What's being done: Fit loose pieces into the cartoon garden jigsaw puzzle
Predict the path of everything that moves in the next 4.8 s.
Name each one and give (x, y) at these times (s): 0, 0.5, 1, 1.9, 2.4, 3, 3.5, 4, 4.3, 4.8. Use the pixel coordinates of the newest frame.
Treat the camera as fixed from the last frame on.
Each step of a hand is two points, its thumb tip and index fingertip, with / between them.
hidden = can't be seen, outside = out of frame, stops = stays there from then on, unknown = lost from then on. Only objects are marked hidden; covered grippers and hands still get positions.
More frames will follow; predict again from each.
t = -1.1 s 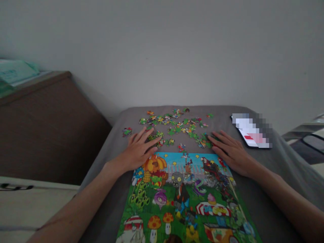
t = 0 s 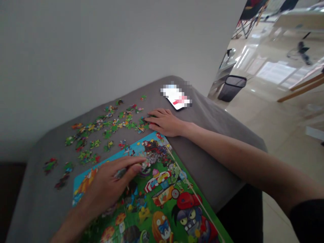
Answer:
pale green jigsaw piece: (145, 164) (156, 163) (158, 162) (166, 169) hidden hidden hidden hidden hidden hidden
left hand: (141, 165)/(144, 162) (151, 163)/(155, 164) (157, 163)/(160, 157) (162, 166)/(165, 168) (176, 162)/(182, 167) (180, 204)/(180, 176) (185, 197)/(181, 173) (183, 194)/(179, 168) (185, 199)/(182, 172) (183, 198)/(183, 174)
right hand: (150, 127)/(144, 120) (166, 166)/(138, 134) (167, 163)/(141, 136) (159, 145)/(143, 132) (160, 143)/(145, 131) (159, 143)/(146, 131) (158, 142)/(146, 130) (155, 140)/(145, 131) stops

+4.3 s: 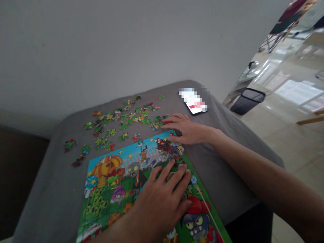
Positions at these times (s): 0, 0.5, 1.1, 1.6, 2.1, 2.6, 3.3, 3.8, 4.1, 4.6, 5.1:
dark jigsaw piece: hidden hidden (166, 119) (166, 119) (165, 118) (166, 120) (164, 121) (130, 221) (124, 239) (128, 236) (121, 241)
left hand: (193, 201)/(192, 175) (192, 201)/(193, 177) (98, 139)/(101, 133) (97, 142)/(101, 135) (101, 143)/(105, 135) (106, 149)/(112, 140) (129, 201)/(137, 164) (130, 211)/(139, 168) stops
right hand: (168, 139)/(160, 129) (168, 137)/(160, 129) (171, 122)/(165, 115) (171, 122)/(166, 122) (167, 120)/(165, 116) (169, 119)/(168, 118) (163, 125)/(166, 120) (132, 231)/(124, 224) outside/(123, 242) outside/(130, 235) outside

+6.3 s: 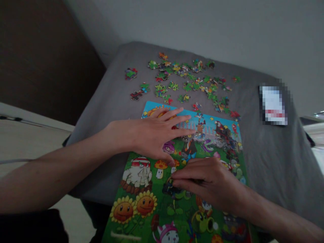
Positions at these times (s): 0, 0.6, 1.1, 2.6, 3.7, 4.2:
left hand: (174, 161)/(195, 133) (173, 161)/(195, 133) (173, 159)/(195, 133) (172, 158)/(195, 133) (164, 177)/(197, 144) (164, 179)/(197, 145)
right hand: (174, 183)/(170, 186) (180, 176)/(173, 177) (181, 183)/(163, 185) (176, 190)/(170, 179) (178, 189)/(172, 172) (178, 192)/(173, 180)

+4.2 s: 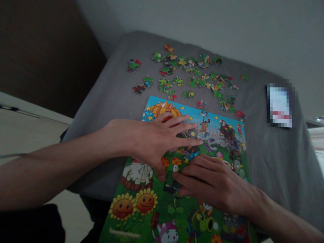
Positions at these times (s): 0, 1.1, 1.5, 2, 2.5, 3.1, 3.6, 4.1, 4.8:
right hand: (180, 191)/(175, 178) (194, 185)/(178, 184) (181, 197)/(173, 179) (181, 196)/(178, 184) (182, 201)/(182, 191) (187, 193)/(185, 195) (185, 199)/(181, 189) (185, 206)/(184, 194) (182, 206)/(181, 198)

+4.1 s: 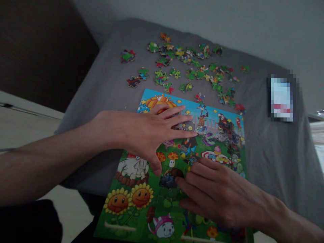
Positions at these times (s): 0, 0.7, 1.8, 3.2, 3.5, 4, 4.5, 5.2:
green pea-pattern jigsaw piece: (175, 73) (175, 73) (175, 73) (175, 73) (175, 73) (175, 73) (174, 73) (155, 138)
left hand: (161, 172)/(196, 136) (161, 171)/(196, 136) (161, 171)/(196, 135) (156, 82)/(160, 74) (152, 64)/(153, 58) (151, 60)/(151, 54) (170, 73)/(166, 74) (153, 135)/(145, 138)
right hand: (181, 201)/(180, 188) (178, 200)/(177, 193) (172, 220)/(178, 209) (224, 130)/(217, 126) (225, 128)/(217, 124) (224, 130)/(214, 125) (222, 132)/(211, 126) (221, 132)/(209, 126)

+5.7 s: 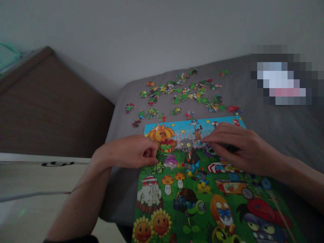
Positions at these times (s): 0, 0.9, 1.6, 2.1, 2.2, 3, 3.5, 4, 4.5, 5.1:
green pea-pattern jigsaw piece: (158, 167) (151, 163) (152, 161) (152, 161) (152, 160) (152, 160) (152, 160) hidden hidden hidden
green patterned jigsaw piece: (152, 111) (152, 111) (152, 111) (152, 111) (152, 111) (153, 111) (153, 108) (153, 154) stops
left hand: (158, 162)/(151, 164) (153, 170)/(154, 163) (149, 159)/(142, 151) (147, 156)/(137, 145) (150, 153)/(136, 144) (156, 113)/(150, 110) (153, 114)/(152, 109) (163, 166)/(158, 167) (161, 166)/(155, 165) (161, 166)/(154, 163)
right hand: (214, 144)/(198, 145) (211, 146)/(199, 146) (211, 146)/(199, 146) (211, 146)/(200, 147) (210, 147)/(200, 148) (210, 148)/(199, 149) (211, 148)/(200, 149) (211, 148)/(199, 150) stops

